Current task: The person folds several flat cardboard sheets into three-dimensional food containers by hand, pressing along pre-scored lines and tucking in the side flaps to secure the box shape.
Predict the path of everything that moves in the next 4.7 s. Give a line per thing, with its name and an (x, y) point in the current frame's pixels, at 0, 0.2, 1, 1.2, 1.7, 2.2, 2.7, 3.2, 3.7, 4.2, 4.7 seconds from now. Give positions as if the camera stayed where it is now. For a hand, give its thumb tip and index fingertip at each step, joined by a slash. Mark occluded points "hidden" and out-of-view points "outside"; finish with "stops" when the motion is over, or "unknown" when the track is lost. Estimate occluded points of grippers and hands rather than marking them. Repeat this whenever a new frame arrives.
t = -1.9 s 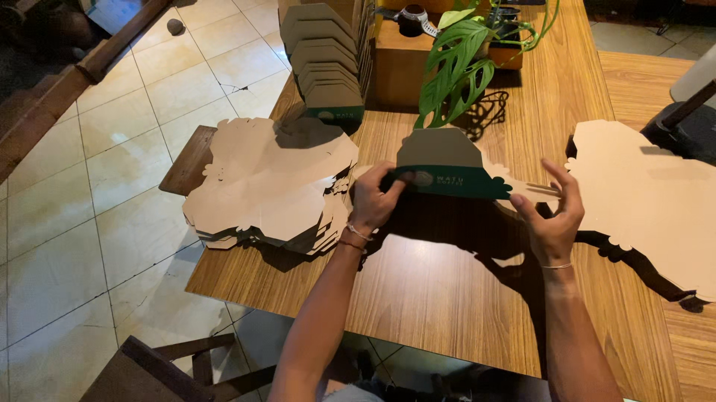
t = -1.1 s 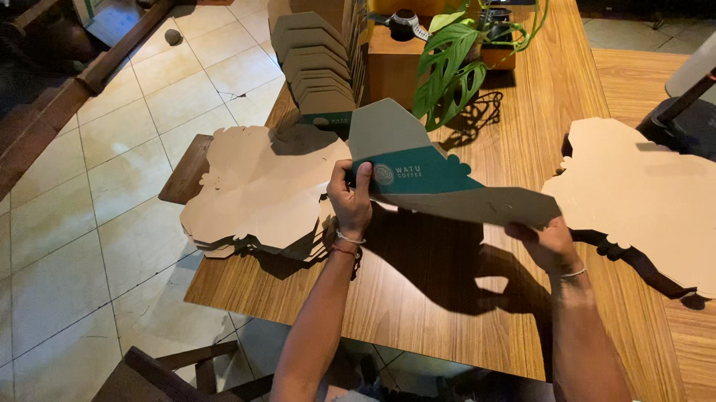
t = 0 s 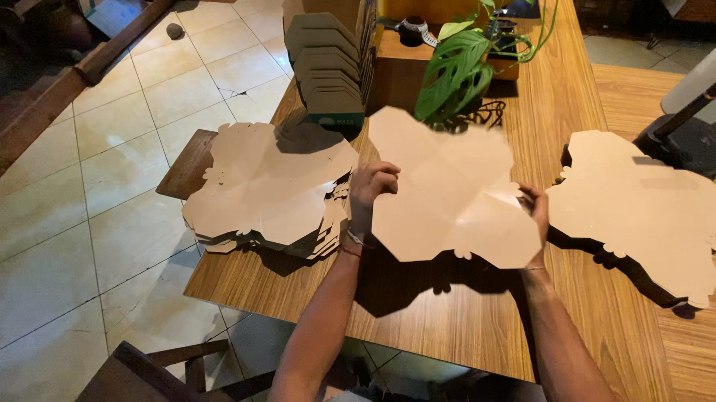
die-cut cardboard box sheet: (450, 190) (450, 170) (302, 187) (250, 162) (271, 176) stops
die-cut cardboard box sheet: (635, 212) (635, 212) (635, 212) (635, 212) (635, 212) (635, 212) (552, 183) (456, 181) (453, 185) (458, 195) (460, 196)
left hand: (400, 178)/(393, 191) (389, 177)/(392, 181) (241, 221)/(246, 219) (214, 206)/(219, 213) (238, 227)/(252, 215) (420, 181)/(424, 180) (434, 201)/(439, 176) (409, 210)/(419, 207) (405, 215)/(418, 204) (438, 215)/(414, 217) (443, 228)/(418, 203)
right hand: (504, 206)/(523, 186) (506, 205)/(516, 193) (484, 212)/(494, 203) (478, 218)/(486, 208) (524, 201)/(522, 202) (531, 206)/(549, 201) (492, 223)/(488, 214) (480, 224)/(481, 202) (480, 229)/(470, 214) (464, 224)/(490, 231) (451, 232)/(485, 217)

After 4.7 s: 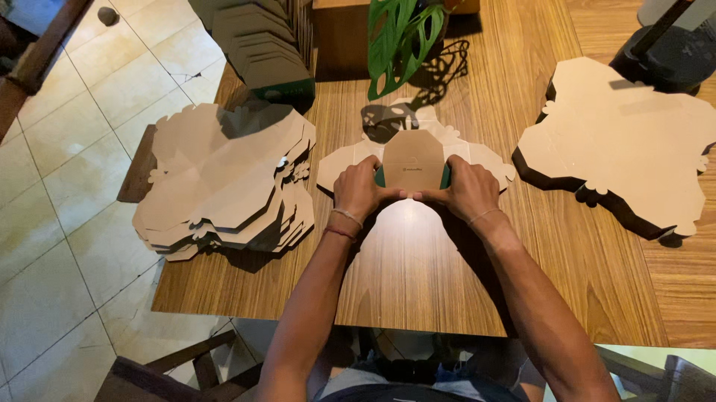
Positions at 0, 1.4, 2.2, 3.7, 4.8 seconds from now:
die-cut cardboard box sheet: (414, 163) (416, 153) (415, 148) (416, 150) (421, 165)
left hand: (408, 197)/(379, 173) (377, 173)/(357, 181) (371, 173)/(366, 115) (377, 177)/(380, 168) (408, 199)/(382, 179)
right hand: (416, 200)/(451, 177) (440, 188)/(468, 180) (413, 195)/(416, 188) (451, 184)/(442, 168) (431, 197)/(458, 176)

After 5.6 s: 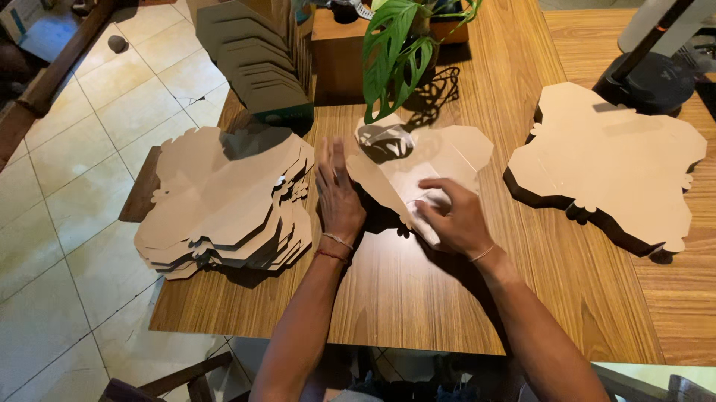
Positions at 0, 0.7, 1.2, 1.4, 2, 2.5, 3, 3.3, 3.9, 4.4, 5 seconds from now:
die-cut cardboard box sheet: (416, 173) (408, 169) (404, 172) (406, 171) (410, 182) (411, 184) (411, 165) (415, 158) (408, 170) (409, 170) (413, 186)
left hand: (346, 186)/(335, 136) (357, 201)/(374, 183) (361, 210)/(373, 192) (365, 210)/(380, 197) (407, 211)/(373, 208) (379, 213)/(369, 196) (363, 191)/(350, 138) (371, 193)/(373, 138) (363, 200)/(371, 181) (367, 206)/(384, 199) (409, 211)/(376, 202)
right hand: (412, 206)/(417, 186) (456, 200)/(436, 186) (443, 212)/(427, 192) (448, 211)/(432, 196) (410, 218)/(449, 203) (450, 215)/(454, 198) (426, 215)/(431, 201) (399, 231)/(402, 198) (452, 214)/(431, 180) (452, 212)/(439, 199) (416, 217)/(453, 201)

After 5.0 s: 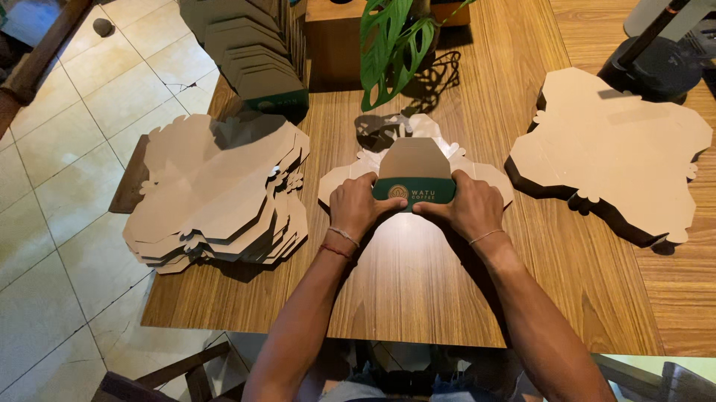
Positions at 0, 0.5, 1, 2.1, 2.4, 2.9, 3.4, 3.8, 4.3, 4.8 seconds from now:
die-cut cardboard box sheet: (413, 176) (415, 176) (415, 176) (410, 150) (403, 155) (412, 158) (405, 163) (405, 161) (398, 180) (398, 163)
left hand: (409, 202)/(374, 193) (409, 207)/(373, 194) (405, 209)/(375, 195) (362, 182)/(354, 125) (367, 184)/(369, 173) (375, 198)/(372, 184) (367, 199)/(379, 192) (357, 190)/(370, 164) (322, 144)/(318, 141) (335, 150)/(334, 156)
right hand: (416, 209)/(454, 191) (428, 209)/(451, 191) (450, 209)/(463, 184) (392, 223)/(390, 187) (416, 198)/(418, 177) (447, 195)/(433, 183) (442, 205)/(429, 189) (434, 207)/(421, 193) (445, 186)/(449, 182) (466, 164)/(470, 146)

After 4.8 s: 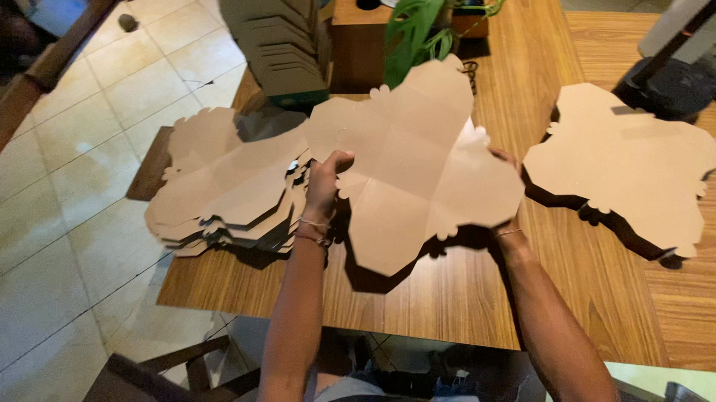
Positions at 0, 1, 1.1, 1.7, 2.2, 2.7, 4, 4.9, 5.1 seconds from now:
die-cut cardboard box sheet: (414, 165) (229, 165) (230, 165) (231, 172) (234, 172) (242, 171) (261, 165) (447, 152) (565, 152)
stack of creased cardboard sheets: (232, 181) (232, 181) (232, 181) (232, 181) (232, 181) (232, 181) (268, 180) (473, 172) (611, 176)
left hand: (355, 148)/(353, 154) (182, 179)/(119, 195) (186, 183)/(122, 194) (185, 197)/(136, 202) (189, 202)/(135, 210) (205, 198)/(173, 186) (198, 227)/(188, 217) (351, 205)/(341, 187) (455, 175)/(449, 157)
right hand: (481, 169)/(486, 152) (463, 179)/(479, 161) (464, 179)/(479, 161) (471, 171)/(499, 149) (475, 169)/(507, 148) (473, 174)/(500, 153) (420, 199)/(420, 177) (514, 210)/(521, 186) (631, 206)/(638, 183)

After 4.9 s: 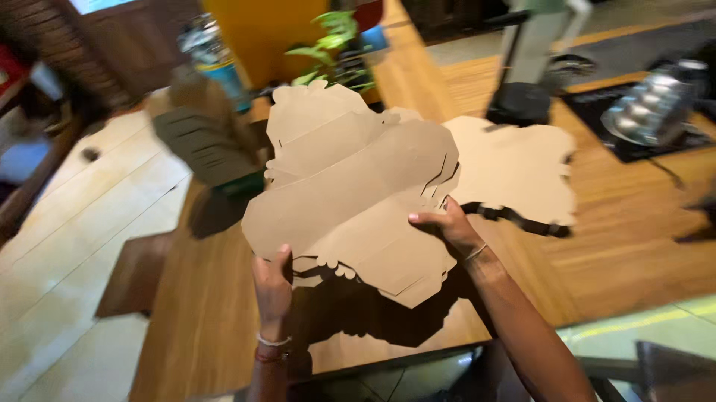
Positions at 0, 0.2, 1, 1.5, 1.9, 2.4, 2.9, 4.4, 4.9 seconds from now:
die-cut cardboard box sheet: (352, 190) (437, 168) (520, 155) (517, 147) (462, 166) (369, 146) (352, 161) (322, 178) (313, 149)
stack of creased cardboard sheets: (355, 199) (439, 177) (519, 165) (522, 153) stops
left hand: (283, 249)/(275, 237) (362, 205)/(357, 193) (437, 186)/(424, 179) (394, 199)/(390, 194) (385, 196)/(351, 140) (324, 162)/(328, 160) (311, 171)/(320, 166) (294, 139)/(295, 135) (228, 137)/(292, 147)
right hand: (411, 220)/(416, 200) (481, 194)/(487, 177) (566, 172)/(614, 126) (509, 205)/(518, 185) (496, 169)/(497, 159) (381, 143)/(391, 91) (318, 160)/(307, 126) (329, 133)/(328, 135) (334, 139)/(331, 132)

